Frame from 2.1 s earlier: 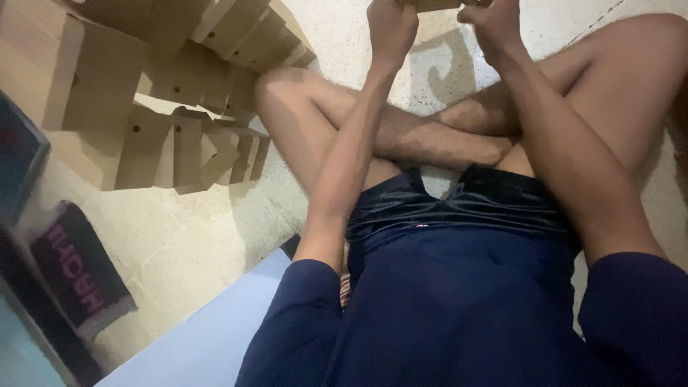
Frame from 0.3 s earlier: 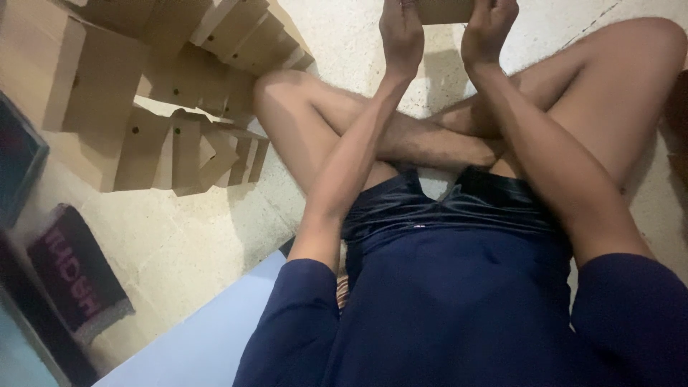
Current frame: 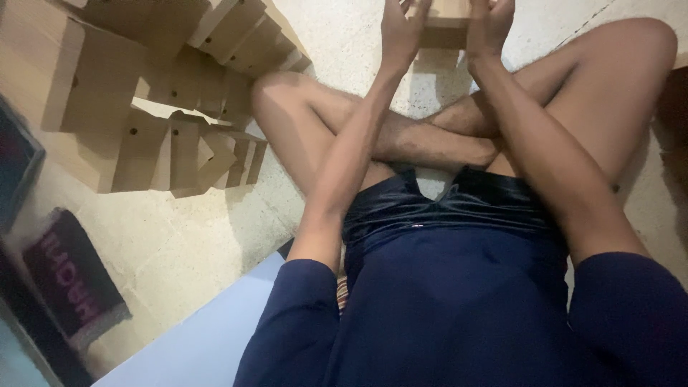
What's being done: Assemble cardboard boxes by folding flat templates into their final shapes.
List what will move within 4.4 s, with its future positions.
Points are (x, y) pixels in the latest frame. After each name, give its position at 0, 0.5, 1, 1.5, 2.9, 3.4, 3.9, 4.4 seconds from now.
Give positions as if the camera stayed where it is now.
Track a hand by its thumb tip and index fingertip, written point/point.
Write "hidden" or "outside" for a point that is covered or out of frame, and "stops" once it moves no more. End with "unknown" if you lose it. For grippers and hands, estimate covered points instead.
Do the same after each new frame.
assembled brown cardboard box: (445, 19) (443, 14) (445, 5) (315, 19) (265, 10) stops
flat die-cut cardboard box template: hidden hidden hidden outside hidden hidden hidden (440, 24)
left hand: outside (404, 31)/outside (412, 26)/(409, 5) (317, 26)/(319, 9) (400, 36)/(406, 28) (381, 13)/(387, 7) outside (381, 11)/(359, 5)
right hand: outside outside (480, 11)/outside (374, 33)/outside unknown

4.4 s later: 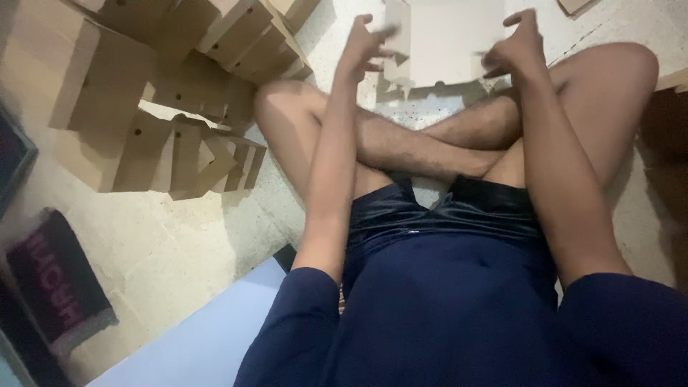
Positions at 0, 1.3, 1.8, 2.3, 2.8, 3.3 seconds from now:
left hand: (395, 22)/(372, 16) (398, 70)/(406, 65) (390, 62)/(393, 39) (433, 72)/(423, 70) (434, 79)/(422, 69) (412, 87)/(411, 67)
right hand: (496, 63)/(507, 28) (466, 68)/(466, 58) (473, 55)/(480, 46) (451, 63)/(474, 51) (437, 87)/(467, 42) (453, 89)/(471, 73)

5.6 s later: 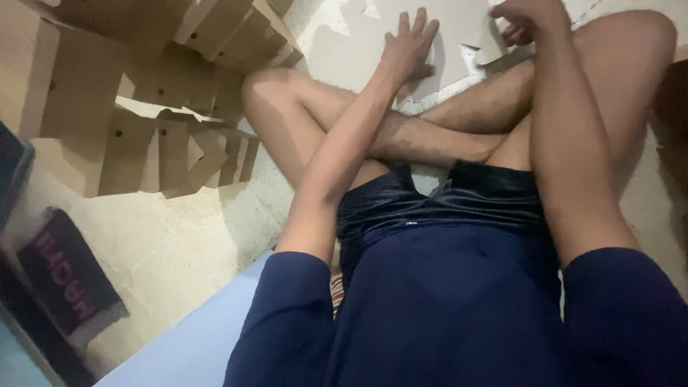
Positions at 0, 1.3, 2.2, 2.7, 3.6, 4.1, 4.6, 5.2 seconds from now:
flat die-cut cardboard box template: (414, 38) (417, 21) (396, 28) (399, 21) (396, 18) (396, 19) (415, 22) (418, 14)
left hand: (435, 68)/(435, 23) (428, 67)/(465, 25) (442, 56)/(465, 28) (443, 59)/(477, 36) (451, 63)/(470, 41) (450, 64)/(469, 43) (381, 40)/(405, 24) (400, 42)/(414, 16)

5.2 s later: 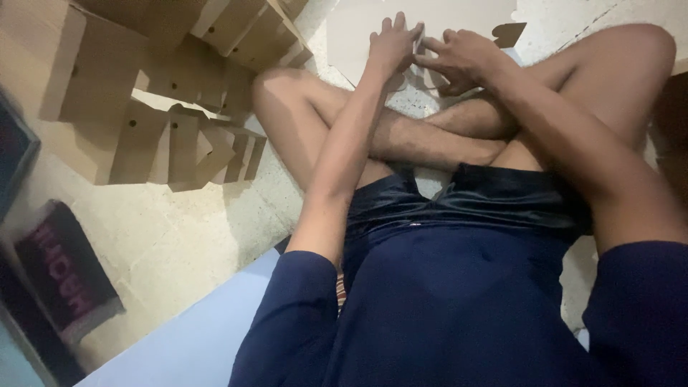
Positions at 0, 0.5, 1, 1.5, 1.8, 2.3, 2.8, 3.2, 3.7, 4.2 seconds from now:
flat die-cut cardboard box template: (425, 22) (425, 15) (425, 15) (422, 15) (419, 15) (418, 11) (433, 1) (434, 0) stops
left hand: (406, 48)/(421, 23) (402, 42)/(421, 25) (429, 47)/(414, 11) (430, 55)/(410, 14) (417, 56)/(407, 17) (406, 53)/(405, 21) (413, 26)/(425, 7) (390, 48)/(408, 32) (420, 37)/(403, 36) (422, 44)/(403, 13)
right hand: (442, 88)/(410, 57) (436, 67)/(430, 45) (447, 43)/(448, 48) (440, 56)/(466, 46) (455, 54)/(461, 46) (460, 50)/(463, 44) (477, 39)/(453, 26) (419, 87)/(422, 56) (436, 27)/(436, 6) (436, 85)/(428, 41)

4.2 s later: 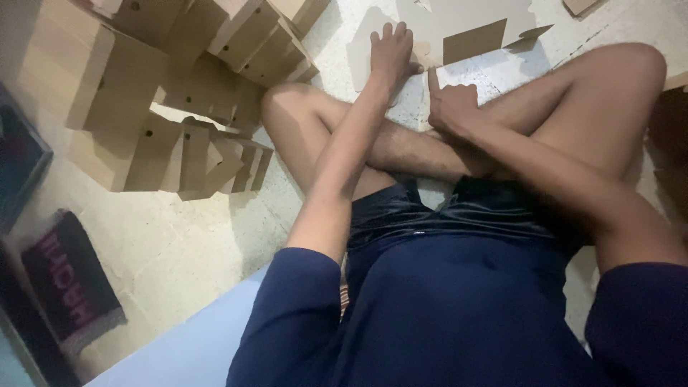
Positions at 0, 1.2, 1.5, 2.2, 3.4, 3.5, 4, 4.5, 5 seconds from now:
flat die-cut cardboard box template: (436, 26) (417, 20) (409, 37) (402, 47) (393, 28) (392, 27) (390, 26) (386, 30) (396, 23)
left hand: (423, 69)/(405, 41) (374, 68)/(388, 52) (400, 88)/(403, 75) (404, 78)/(423, 71) (418, 65)/(438, 43) (420, 65)/(439, 44) (408, 73)/(436, 41) (406, 107)/(410, 65) (420, 89)/(417, 70)
right hand: (437, 109)/(429, 67) (456, 84)/(440, 44) (457, 68)/(438, 29) (446, 82)/(444, 71) (441, 104)/(447, 69) (441, 109)/(449, 77) (441, 114)/(468, 83) (435, 110)/(420, 84) (435, 91)/(441, 84)

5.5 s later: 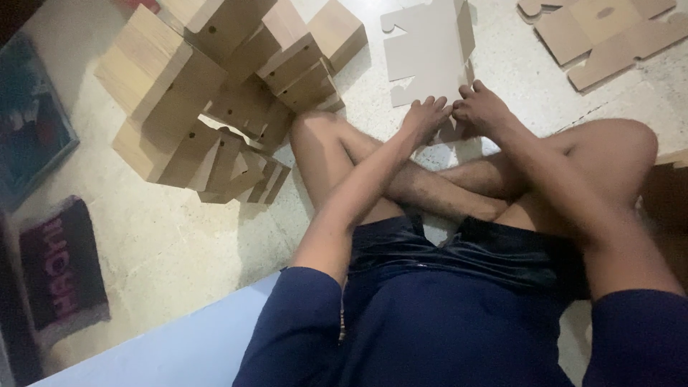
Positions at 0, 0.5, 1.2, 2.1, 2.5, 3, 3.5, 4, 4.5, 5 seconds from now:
flat die-cut cardboard box template: (430, 73) (429, 77) (433, 80) (455, 80) (448, 86) (436, 90) (432, 95) stops
left hand: (434, 130)/(443, 113) (450, 137)/(443, 111) (430, 150)/(444, 106) (427, 107)/(461, 93) (439, 111)/(455, 98) (447, 117)/(463, 102) (434, 119)/(476, 109) (438, 128)/(472, 115) (450, 128)/(469, 116) (444, 129)/(459, 124)
right hand: (462, 129)/(464, 115) (470, 125)/(458, 114) (474, 142)/(453, 110) (475, 125)/(478, 101) (506, 124)/(480, 87) (477, 138)/(463, 99) (480, 108)/(500, 85) (473, 115)/(523, 121) (481, 120)/(525, 111) (511, 124)/(527, 122)

